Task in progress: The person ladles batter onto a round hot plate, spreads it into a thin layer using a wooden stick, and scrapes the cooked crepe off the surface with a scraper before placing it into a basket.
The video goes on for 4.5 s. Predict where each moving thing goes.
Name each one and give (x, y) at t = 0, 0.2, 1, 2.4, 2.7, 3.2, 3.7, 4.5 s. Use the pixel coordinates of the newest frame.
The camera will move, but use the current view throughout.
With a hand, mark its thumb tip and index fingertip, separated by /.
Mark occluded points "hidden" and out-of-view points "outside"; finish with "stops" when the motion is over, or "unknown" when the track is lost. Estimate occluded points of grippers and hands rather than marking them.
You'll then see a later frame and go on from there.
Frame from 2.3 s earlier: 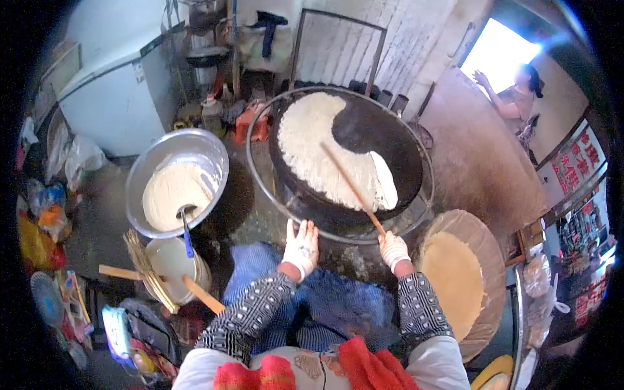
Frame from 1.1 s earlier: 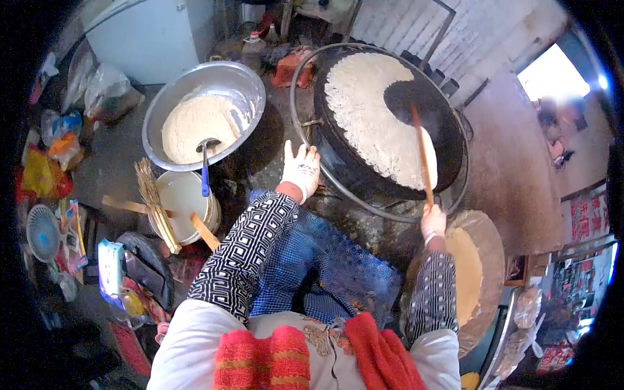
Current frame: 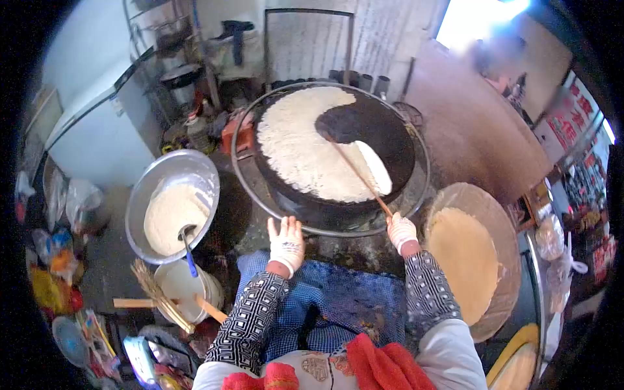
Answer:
long wooden spreading stick: (361, 176) (370, 168) (374, 174) (346, 175) (362, 171) (373, 171) (370, 184) (356, 181)
round rotating griddle with metal ring: (333, 152) (336, 152) (337, 154) (314, 158) (316, 160) (322, 156) (332, 153) (330, 153)
left hand: (296, 236)/(296, 221) (293, 237)/(288, 219) (306, 241)/(299, 223) (274, 218)/(270, 207) (312, 244)/(310, 228) (295, 237)/(295, 223) (282, 232)/(276, 213) (295, 241)/(288, 220)

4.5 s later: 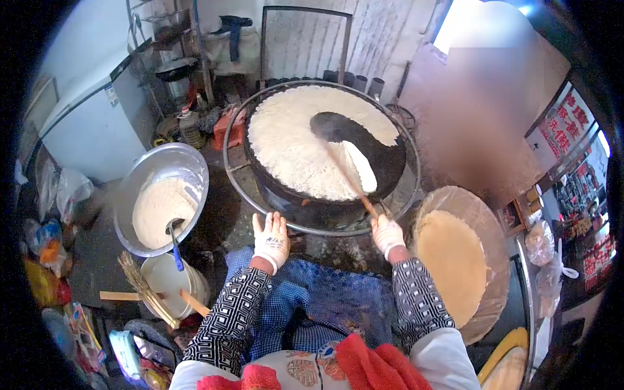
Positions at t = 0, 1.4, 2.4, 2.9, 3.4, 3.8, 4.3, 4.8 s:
long wooden spreading stick: (349, 179) (364, 171) (368, 177) (368, 183) (374, 185) (368, 180) (338, 198) (348, 210)
round rotating griddle with metal ring: (325, 150) (325, 151) (329, 159) (345, 160) (348, 154) (340, 154) (336, 153) (334, 155)
left hand: (286, 239)/(280, 216) (279, 229)/(276, 215) (277, 232)/(273, 215) (285, 231)/(279, 214) (304, 252)/(303, 230) (283, 237)/(277, 219) (255, 217)/(252, 201) (311, 247)/(307, 228)
right hand: (375, 218)/(382, 223) (382, 216)/(388, 220) (383, 219)/(389, 221) (382, 225)/(386, 228) (384, 223)/(386, 227) (382, 222)/(384, 225) (375, 250)/(381, 252) (387, 257)/(394, 257)

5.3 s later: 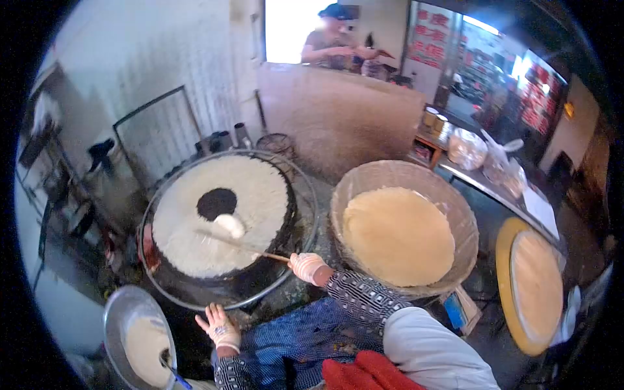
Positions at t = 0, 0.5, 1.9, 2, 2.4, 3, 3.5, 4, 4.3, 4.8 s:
long wooden spreading stick: (246, 247) (244, 244) (233, 236) (247, 226) (249, 221) (250, 223) (246, 225) (239, 231) (246, 226) (252, 218)
round rotating griddle with metal ring: (224, 222) (218, 227) (215, 226) (214, 225) (210, 233) (217, 228) stops
left hand: (232, 322)/(217, 308) (233, 323)/(219, 309) (256, 318)/(240, 304) (250, 318)/(235, 305) (228, 318)/(213, 307) (191, 315)/(179, 305) (229, 317)/(214, 307) (195, 315)/(185, 303) (197, 308)/(187, 301) (235, 318)/(223, 306)
right hand: (289, 263)/(296, 262) (292, 267)/(301, 264) (287, 249)/(295, 247) (292, 242)/(300, 241) (292, 240)/(300, 238) (294, 244)/(302, 242) (290, 244)/(299, 243) (291, 246)/(299, 245) (295, 245)/(303, 242) (295, 241)/(303, 239)

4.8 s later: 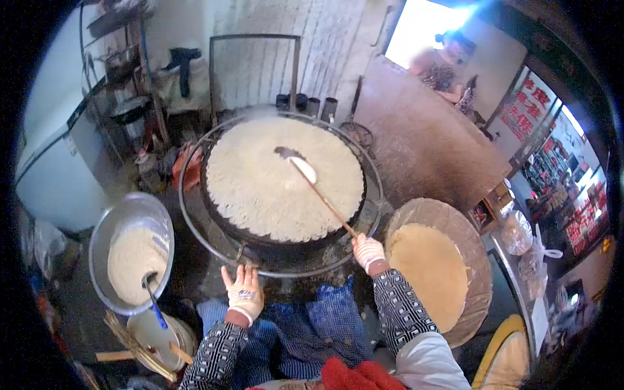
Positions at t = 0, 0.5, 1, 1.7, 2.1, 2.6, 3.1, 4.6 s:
long wooden spreading stick: (324, 198) (329, 203) (326, 195) (305, 196) (318, 216) (298, 208) (276, 212) (284, 219)
metal ladle with blue handle: (153, 298) (153, 298) (153, 298) (153, 298) (153, 298) (153, 298) (150, 293) (271, 202)
left hand: (259, 287)/(252, 269) (263, 285)/(254, 264) (231, 266)/(224, 261) (198, 234)/(197, 234) (205, 246)/(203, 246) (309, 323)/(305, 300) (167, 313)/(151, 300) (295, 231)/(292, 229)
right hand: (354, 241)/(361, 242) (354, 244)/(358, 246) (355, 236)/(360, 239) (335, 242)/(335, 238) (327, 254)/(327, 245) (304, 233)/(304, 227) (285, 240)/(283, 233) (301, 274)/(299, 261)

